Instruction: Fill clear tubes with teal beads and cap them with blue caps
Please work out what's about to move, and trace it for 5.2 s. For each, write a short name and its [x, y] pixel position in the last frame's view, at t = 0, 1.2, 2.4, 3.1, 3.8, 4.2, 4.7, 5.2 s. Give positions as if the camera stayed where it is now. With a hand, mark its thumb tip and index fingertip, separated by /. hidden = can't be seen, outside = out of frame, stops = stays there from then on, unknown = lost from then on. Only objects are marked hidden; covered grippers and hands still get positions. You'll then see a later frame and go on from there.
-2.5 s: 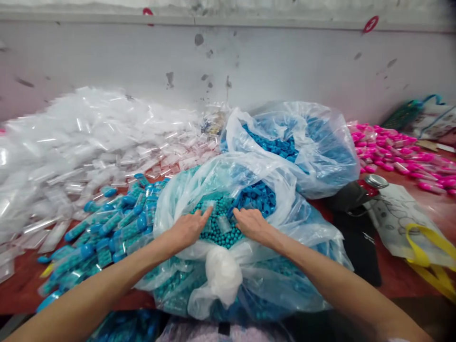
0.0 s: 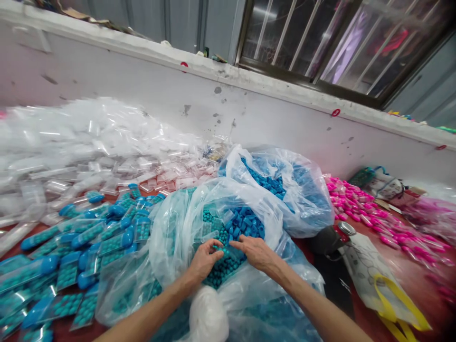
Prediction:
left hand: [223, 254]/[222, 250] [218, 247]/[216, 247] [222, 249]/[222, 235] [221, 245]/[221, 238] [224, 245]/[222, 236] [220, 243]/[220, 238] [224, 242]/[222, 229] [226, 243]/[222, 236]
right hand: [240, 249]/[229, 249] [225, 245]/[219, 236] [225, 244]/[229, 244] [230, 237]/[230, 238] [226, 244]/[227, 251] [227, 248]/[225, 245] [217, 265]/[221, 229] [212, 264]/[218, 232]

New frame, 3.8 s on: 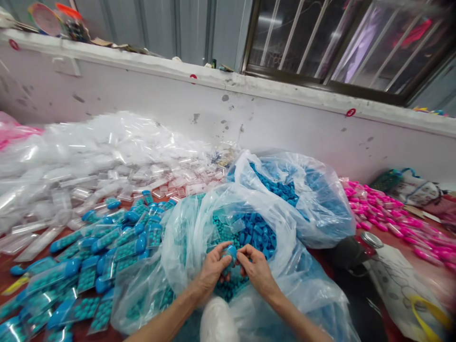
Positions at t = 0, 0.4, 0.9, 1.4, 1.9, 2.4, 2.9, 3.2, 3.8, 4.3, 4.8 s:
clear plastic tube: [227, 263] [225, 263] [227, 261] [227, 266] [228, 269] [227, 276] hidden hidden hidden hidden hidden
clear plastic tube: hidden hidden hidden hidden hidden hidden [228, 249] [229, 249] [233, 249] [246, 260] [237, 263]
blue cap: hidden hidden hidden hidden hidden hidden hidden hidden hidden [253, 244] [244, 250]
left hand: [234, 255]/[232, 245] [230, 253]/[229, 246] [234, 252]/[232, 237] [236, 253]/[232, 245] [235, 256]/[231, 248] [233, 259]/[229, 254] [171, 242]/[177, 230] [224, 263]/[235, 263] [233, 279]/[234, 279] [257, 256]/[248, 256] [243, 258]/[239, 253]
right hand: [236, 253]/[238, 261] [237, 258]/[235, 254] [227, 276]/[231, 238] [222, 275]/[228, 241] [220, 285]/[223, 246] [214, 292]/[221, 247] [255, 246]/[248, 247] [252, 259]/[245, 261] [256, 241]/[250, 236] [259, 246]/[250, 242] [249, 254]/[240, 244]

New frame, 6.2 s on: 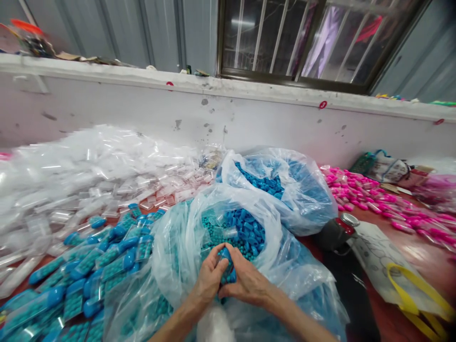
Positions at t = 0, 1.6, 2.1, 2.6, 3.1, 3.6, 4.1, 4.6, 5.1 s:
clear plastic tube: hidden hidden hidden [240, 252] [232, 256] [230, 262] [229, 264] [228, 270] hidden
blue cap: hidden hidden hidden [257, 243] [241, 242] [232, 249] [232, 253] [225, 254] hidden
left hand: [231, 257]/[228, 245] [230, 242]/[232, 238] [228, 275]/[233, 270] [251, 247]/[249, 245] [241, 247]/[236, 245] [237, 251]/[233, 243] [235, 255]/[231, 248] [234, 255]/[230, 253] unknown
right hand: [220, 296]/[224, 246] [238, 260]/[236, 254] [251, 247]/[249, 238] [257, 244]/[252, 245] [247, 244]/[242, 244] [239, 252]/[236, 259] [234, 249]/[229, 244] [220, 284]/[220, 249] [231, 261]/[226, 255]

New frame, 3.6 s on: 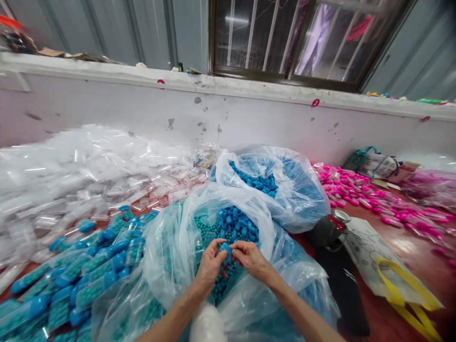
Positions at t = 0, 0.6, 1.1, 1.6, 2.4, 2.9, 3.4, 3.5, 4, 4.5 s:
blue cap: [225, 249] [225, 254] [217, 255] hidden hidden hidden hidden hidden hidden hidden
clear plastic tube: hidden hidden hidden hidden hidden [201, 242] [204, 258] [206, 259] [215, 262] [216, 262]
left hand: [230, 251]/[226, 243] [228, 256]/[224, 249] [226, 256]/[223, 253] unknown
right hand: [232, 252]/[229, 259] [227, 250]/[222, 245] [212, 286]/[213, 250] [224, 262]/[220, 256] [233, 258]/[230, 263] [234, 250]/[235, 252] [239, 258]/[236, 258] [237, 260]/[237, 260] [242, 259]/[241, 258] [241, 255]/[237, 253]

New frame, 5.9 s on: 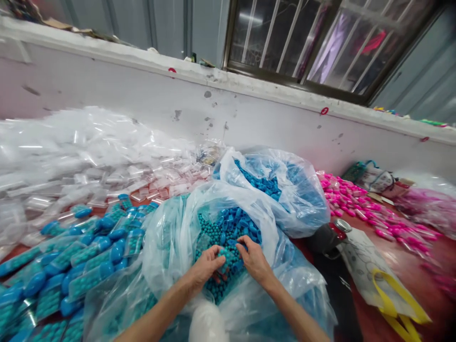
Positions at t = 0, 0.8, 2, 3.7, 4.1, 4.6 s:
clear plastic tube: [219, 260] [209, 263] [213, 270] [67, 257] hidden hidden
blue cap: [242, 246] [225, 249] [217, 256] [82, 243] hidden hidden
left hand: [229, 256]/[226, 256] [219, 256]/[214, 255] [220, 257]/[218, 248] [83, 251]/[83, 236] [184, 256]/[195, 255] [187, 261]/[193, 262]
right hand: [237, 244]/[234, 241] [227, 255]/[227, 252] [228, 262]/[220, 256] [210, 250]/[201, 238] [209, 256]/[205, 247] [213, 292]/[217, 291]

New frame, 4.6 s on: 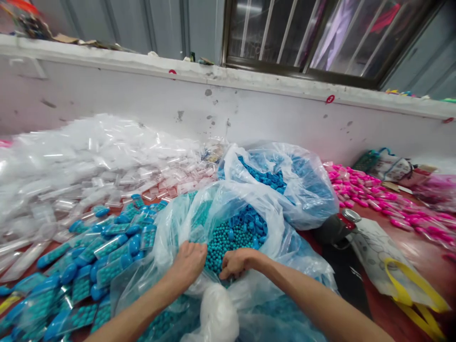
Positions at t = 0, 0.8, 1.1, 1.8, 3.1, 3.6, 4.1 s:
clear plastic tube: hidden [223, 244] [218, 252] [216, 251] [224, 258] stops
blue cap: hidden hidden hidden [220, 240] [228, 249] [226, 249] [223, 248]
left hand: [197, 252]/[203, 253] [220, 235]/[223, 237] [227, 248]/[222, 248] [224, 240]/[222, 241] [231, 253]/[231, 244] [227, 252]/[227, 241] [231, 253]/[232, 243]
right hand: [224, 280]/[227, 279] [222, 242]/[223, 233] [232, 257]/[234, 260] [227, 245]/[221, 242] [235, 254]/[233, 265] [234, 239]/[234, 231] [220, 277]/[222, 231]

